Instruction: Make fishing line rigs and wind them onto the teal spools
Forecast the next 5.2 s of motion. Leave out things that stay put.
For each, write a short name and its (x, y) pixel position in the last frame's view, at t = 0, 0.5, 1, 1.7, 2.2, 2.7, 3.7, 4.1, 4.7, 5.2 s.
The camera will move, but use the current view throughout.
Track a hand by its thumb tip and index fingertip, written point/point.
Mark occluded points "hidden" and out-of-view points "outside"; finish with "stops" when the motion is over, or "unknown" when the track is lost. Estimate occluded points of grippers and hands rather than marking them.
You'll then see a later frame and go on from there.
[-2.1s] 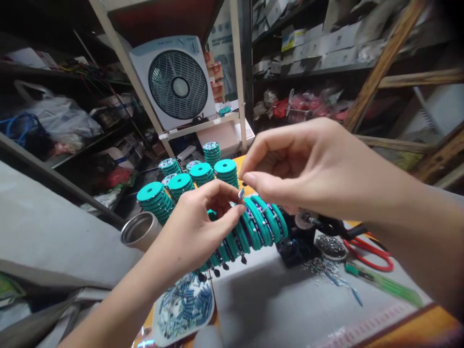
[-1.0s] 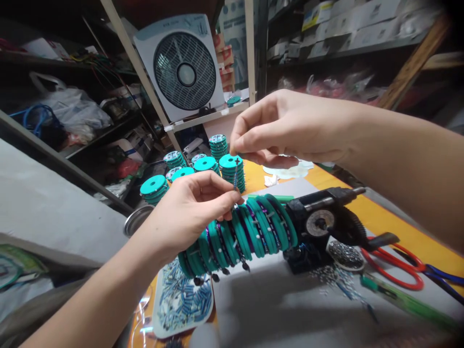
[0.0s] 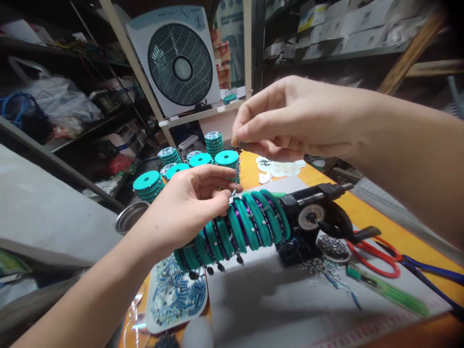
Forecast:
fishing line rig with beads: (237, 171) (236, 168) (238, 169) (244, 160) (245, 160) (245, 160) (246, 162) (244, 162) (245, 161) (243, 171)
left hand: (237, 191)/(241, 177) (237, 191)/(237, 176) (241, 188)/(238, 177) (245, 189)/(239, 188) (246, 189)/(241, 189) (243, 191)/(241, 191) (249, 192)/(243, 183) (246, 184)/(245, 185) (239, 183)/(234, 189) (244, 185)/(239, 194)
right hand: (237, 140)/(240, 148) (237, 138)/(239, 146) (238, 140)/(241, 149) (248, 131)/(253, 137) (250, 129)/(254, 136) (251, 129)/(253, 137) (248, 135)/(259, 140) (246, 136)/(251, 141) (253, 135)/(258, 139) (248, 181)/(237, 175)

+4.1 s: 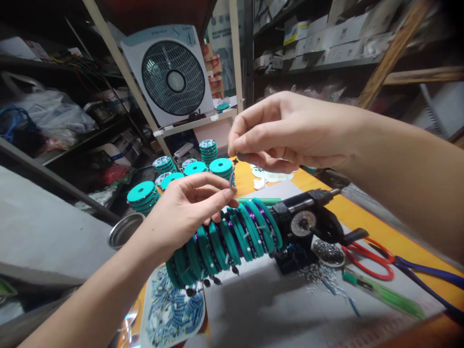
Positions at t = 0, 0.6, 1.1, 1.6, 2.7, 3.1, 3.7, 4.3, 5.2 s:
fishing line rig with beads: (233, 176) (235, 175) (234, 184) (235, 183) (237, 184) (240, 186) (238, 190) (237, 200) (246, 267)
left hand: (236, 196)/(235, 196) (230, 195)/(225, 201) (234, 197)/(230, 206) (234, 198)/(230, 204) (233, 200)/(238, 198) (239, 200)/(239, 197) (239, 200)/(237, 201) (226, 191)/(235, 188) (208, 235)/(227, 231)
right hand: (233, 152)/(238, 157) (240, 150)/(245, 155) (237, 193)/(228, 187) (236, 191)/(230, 193) (241, 191)/(236, 191) (246, 193)/(240, 193) (245, 190)/(238, 193) (253, 200)/(243, 205) (287, 326)/(252, 296)

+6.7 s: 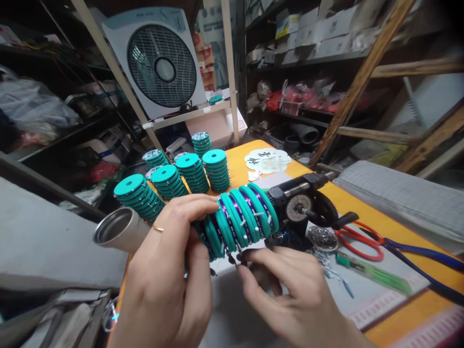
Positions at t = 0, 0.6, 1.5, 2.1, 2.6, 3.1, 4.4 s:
left hand: (196, 234)/(220, 212) (208, 237)/(229, 212) (210, 236)/(233, 219) (209, 237)/(230, 213) (205, 241)/(224, 247) (211, 234)/(224, 210) (211, 238)/(230, 228)
right hand: (246, 266)/(245, 270) (248, 281)/(237, 293) (246, 260)/(241, 295) (241, 281)/(239, 328) (244, 259)/(239, 317) (239, 251)/(231, 300) (243, 251)/(234, 301)

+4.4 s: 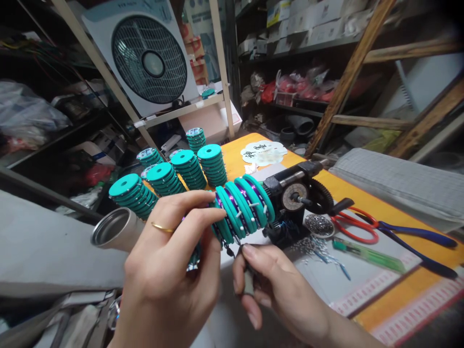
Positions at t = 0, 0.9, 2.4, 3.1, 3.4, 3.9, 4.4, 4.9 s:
row of teal spools on the winder shaft: (226, 213) (221, 215) (216, 221) (213, 218) (213, 224) (212, 220) stops
fishing line rig with beads: (239, 242) (248, 230) hidden hidden hidden hidden hidden hidden
left hand: (207, 231)/(225, 220) (218, 225)/(233, 199) (216, 173)/(217, 170) (208, 165)/(210, 161) (209, 240)/(207, 199) (214, 255)/(213, 202) (216, 242)/(216, 193) (220, 248)/(215, 190)
right hand: (240, 242)/(234, 291) (260, 238)/(255, 316) (311, 261)/(305, 263) (301, 216)/(294, 214) (279, 202)/(270, 200) (266, 193)/(256, 187) (266, 191)/(254, 187) (248, 224)/(230, 224)

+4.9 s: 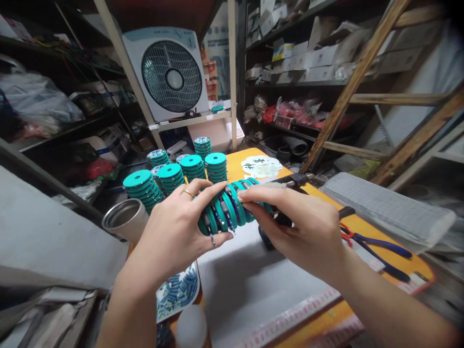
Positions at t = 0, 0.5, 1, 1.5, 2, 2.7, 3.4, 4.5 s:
left hand: (227, 231)/(228, 185) (226, 230)/(226, 184) (226, 229)/(225, 185) (227, 229)/(225, 185) (226, 231)/(222, 183) (227, 229)/(225, 184) (228, 231)/(228, 186) (225, 241)/(223, 190)
right hand: (253, 206)/(244, 202) (254, 211)/(241, 203) (253, 208)/(241, 203) (253, 208)/(241, 204) (258, 209)/(239, 211) (252, 226)/(233, 223) (262, 231)/(244, 221) (302, 242)/(300, 238)

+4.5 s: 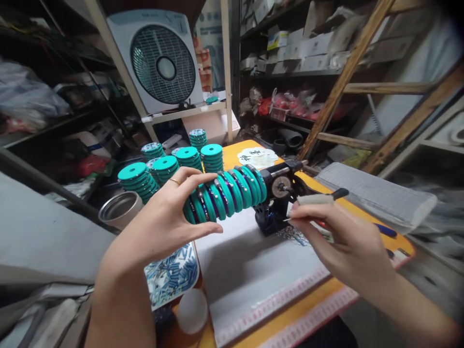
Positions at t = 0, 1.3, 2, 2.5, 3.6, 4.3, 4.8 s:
row of teal spools on the winder shaft: (223, 194) (219, 195) (217, 195) (221, 196) (216, 198) (217, 197) (213, 199)
small metal pin: (287, 219) (228, 209) (224, 211) (285, 199) hidden hidden hidden
small metal pin: hidden hidden hidden hidden hidden (294, 237) (229, 215)
left hand: (222, 224)/(219, 176) (218, 223)/(219, 185) (218, 222)/(218, 184) (221, 225)/(220, 183) (198, 235)/(196, 188) (195, 227)/(198, 182) (194, 223)/(197, 188)
right hand: (296, 223)/(294, 219) (245, 211)/(241, 217) (232, 207)/(234, 210) (289, 205)/(286, 203) (294, 237)/(295, 240) (299, 241)/(299, 240) (242, 219)/(234, 216)

